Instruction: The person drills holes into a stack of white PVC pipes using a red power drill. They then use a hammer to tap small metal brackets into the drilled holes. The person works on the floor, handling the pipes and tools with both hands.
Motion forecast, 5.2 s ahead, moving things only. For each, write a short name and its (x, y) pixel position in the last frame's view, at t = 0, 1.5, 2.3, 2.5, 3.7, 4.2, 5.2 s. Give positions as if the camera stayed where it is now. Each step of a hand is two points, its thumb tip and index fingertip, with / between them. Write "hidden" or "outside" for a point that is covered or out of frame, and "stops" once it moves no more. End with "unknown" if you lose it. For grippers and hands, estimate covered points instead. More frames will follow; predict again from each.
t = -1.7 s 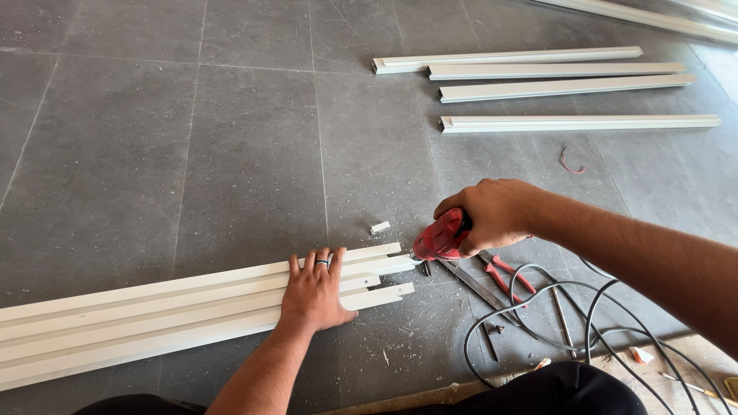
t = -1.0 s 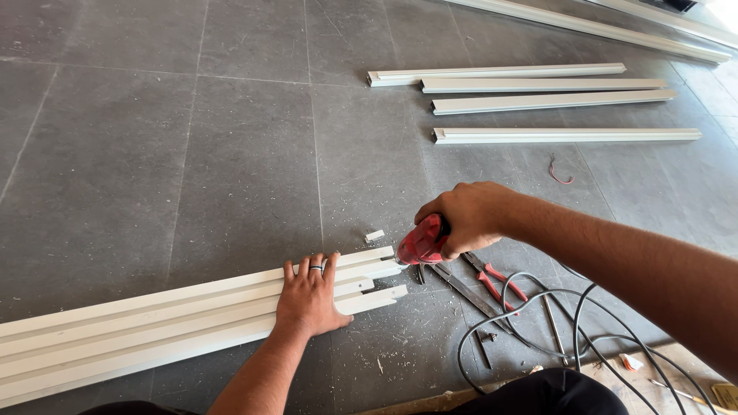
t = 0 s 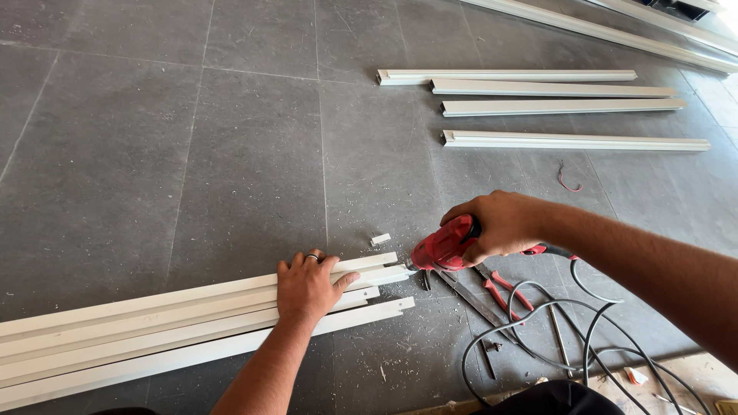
red power drill: (447, 244) (450, 233) (435, 235) (426, 232) (406, 233) (441, 208) (460, 245)
right hand: (474, 268)/(446, 229) (468, 259)/(444, 213) (448, 259)/(431, 217) (441, 256)/(423, 216) (434, 258)/(399, 222) (458, 239)/(427, 193) (476, 272)/(451, 228)

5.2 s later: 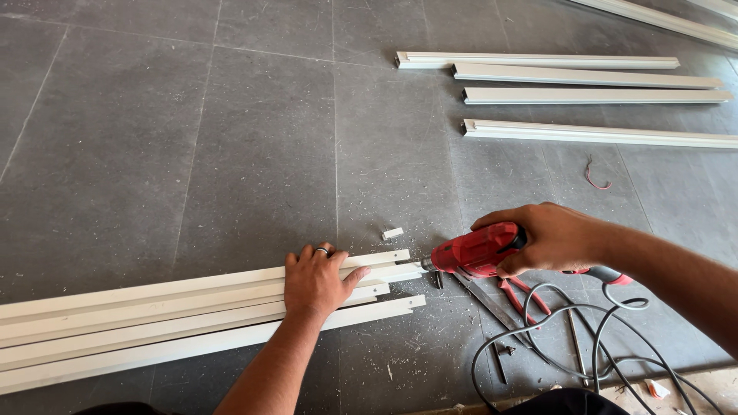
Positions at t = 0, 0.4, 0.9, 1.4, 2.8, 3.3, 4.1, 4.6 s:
red power drill: (481, 249) (471, 245) (444, 240) (441, 263) (487, 266) (494, 266) (502, 265) (486, 248)
bundle of drilled white PVC pipes: (208, 314) (202, 313) (202, 313) (198, 311) (231, 302) (245, 300) (256, 299) (218, 304)
left hand: (367, 273)/(339, 257) (366, 272)/(339, 256) (364, 272)/(337, 256) (363, 270)/(337, 254) (361, 283)/(349, 236) (345, 260)/(346, 241) (348, 256)/(343, 248) (311, 340)/(316, 248)
right hand: (498, 279)/(471, 230) (488, 268)/(467, 226) (460, 260)/(447, 229) (463, 292)/(447, 251) (505, 259)/(484, 250) (513, 260)/(491, 251) (518, 260)/(499, 257) (470, 265)/(502, 248)

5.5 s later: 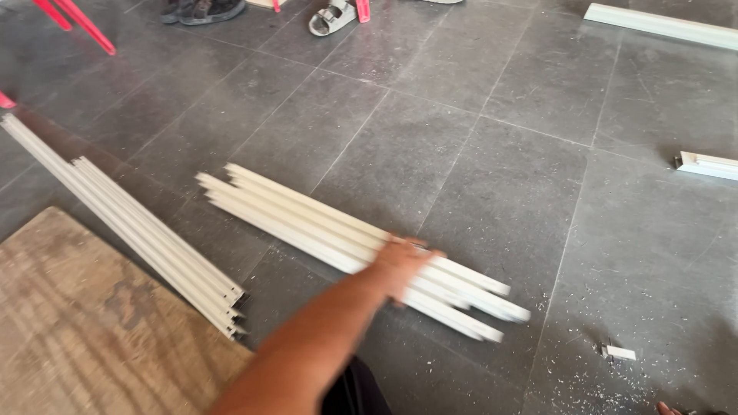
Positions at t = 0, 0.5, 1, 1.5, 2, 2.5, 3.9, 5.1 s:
bundle of drilled white PVC pipes: (352, 244) (187, 211) (179, 239) hidden hidden hidden hidden hidden
white PVC pipe: outside outside outside outside outside outside outside (569, 253)
white PVC pipe: (708, 166) (708, 166) (708, 166) (708, 166) (708, 166) outside outside (733, 209)
left hand: (395, 308)/(436, 252) (222, 267)/(260, 217) (222, 263)/(237, 229) (469, 264)/(476, 231) outside outside (628, 294)/(604, 236) (464, 250)/(464, 226)

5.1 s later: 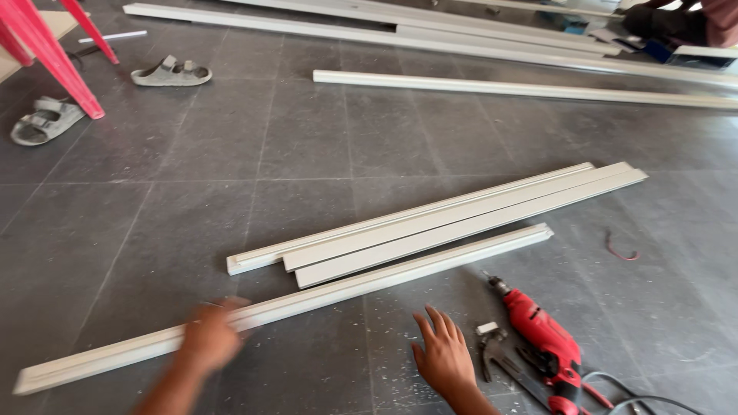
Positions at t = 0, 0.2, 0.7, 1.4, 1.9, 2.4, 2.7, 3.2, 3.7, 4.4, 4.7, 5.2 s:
white PVC pipe: (306, 301) (271, 316) (223, 338) (177, 341) (177, 341) (179, 332) (186, 327) stops
white PVC pipe: (479, 225) (479, 225) (479, 225) (452, 242) (346, 287) (212, 314) (208, 313) (183, 305) stops
white PVC pipe: (464, 212) (464, 212) (464, 212) (464, 212) (464, 212) (464, 212) (455, 216) (448, 230) (330, 287) (301, 314) stops
white PVC pipe: (417, 213) (417, 213) (417, 213) (417, 213) (417, 213) (417, 213) (417, 213) (417, 213) (417, 213) (420, 213) (402, 220) (322, 272)
left hand: (241, 327)/(237, 302) (253, 342)/(251, 309) (221, 359)/(220, 332) (281, 315)/(267, 280) (172, 324)/(182, 313) (285, 371)/(276, 307) (287, 370)/(270, 319) (287, 305)/(259, 279) (187, 318)/(188, 297) (287, 312)/(272, 308) (264, 295)/(247, 278) (215, 311)/(213, 286)
right hand: (413, 346)/(416, 313) (396, 317)/(400, 281) (352, 329)/(350, 309) (351, 285)/(364, 255) (426, 288)/(422, 266) (368, 263)/(368, 236) (390, 255)/(385, 232) (379, 280)/(382, 249) (384, 269)/(393, 259) (370, 249)/(367, 225) (349, 248)/(347, 240) (391, 262)/(389, 248)

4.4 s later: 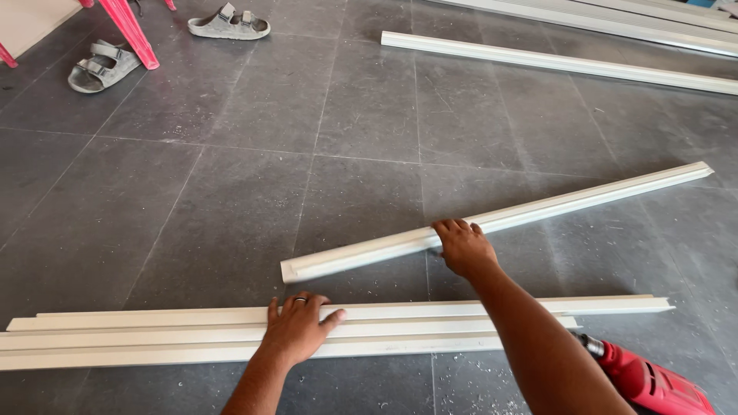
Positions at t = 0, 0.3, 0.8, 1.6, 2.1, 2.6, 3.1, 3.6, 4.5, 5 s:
white PVC pipe: (248, 353) (248, 353) (248, 353) (349, 349) (305, 365) outside outside outside stops
white PVC pipe: (259, 334) (259, 334) (259, 334) (355, 332) (313, 347) (302, 402) (294, 402) (290, 392) stops
white PVC pipe: (352, 312) (354, 316) (354, 316) (352, 316) (294, 327) (286, 368) (287, 372) (293, 368) stops
white PVC pipe: (502, 219) (486, 228) (383, 272) (357, 301) (300, 310) (291, 355) (290, 357) (298, 352) stops
small metal bracket: (575, 380) (575, 380) (575, 380) (575, 380) (575, 380) (575, 380) (553, 392) (533, 403) outside outside
left hand: (342, 314)/(323, 303) (318, 291)/(300, 269) (262, 297)/(261, 269) (312, 374)/(321, 290) (356, 385)/(355, 293) outside/(400, 351) outside/(419, 367) outside/(430, 394) outside outside
right hand: (433, 251)/(431, 222) (412, 248)/(409, 237) (459, 270)/(455, 252) (638, 286)/(632, 288) (491, 286)/(475, 294) (525, 370)/(509, 355) (559, 391)/(555, 381) (556, 390)/(554, 372) outside outside

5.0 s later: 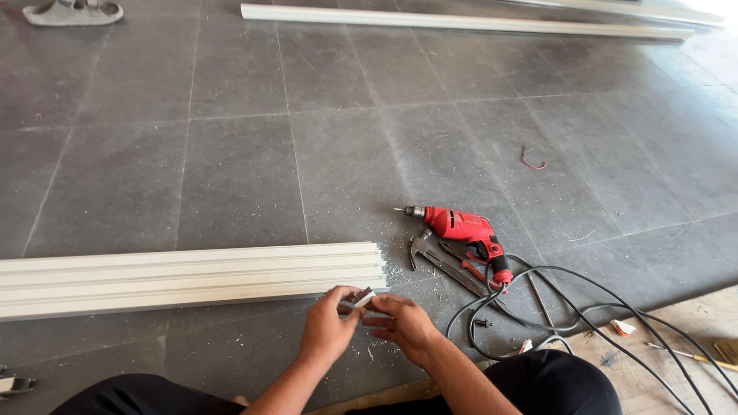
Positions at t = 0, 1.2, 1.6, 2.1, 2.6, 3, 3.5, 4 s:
white PVC pipe: (190, 301) (209, 299) (216, 300) (220, 302) stops
small metal bracket: (363, 299) (368, 292) (376, 289) (375, 291) stops
claw hammer: (445, 266) (445, 266) (445, 266) (445, 266) (428, 252) (531, 171) (448, 242) (428, 250)
left hand: (361, 311)/(357, 296) (364, 301)/(363, 283) (376, 298)/(374, 280) (378, 302)/(373, 285) (381, 300)/(377, 284) (381, 302)/(377, 287) stops
right hand: (380, 299)/(370, 302) (386, 295)/(393, 276) (387, 299)/(390, 287) (427, 297)/(430, 274) (433, 263)/(437, 252) (491, 202)/(491, 201) (445, 253)/(453, 252) (425, 261)/(432, 259)

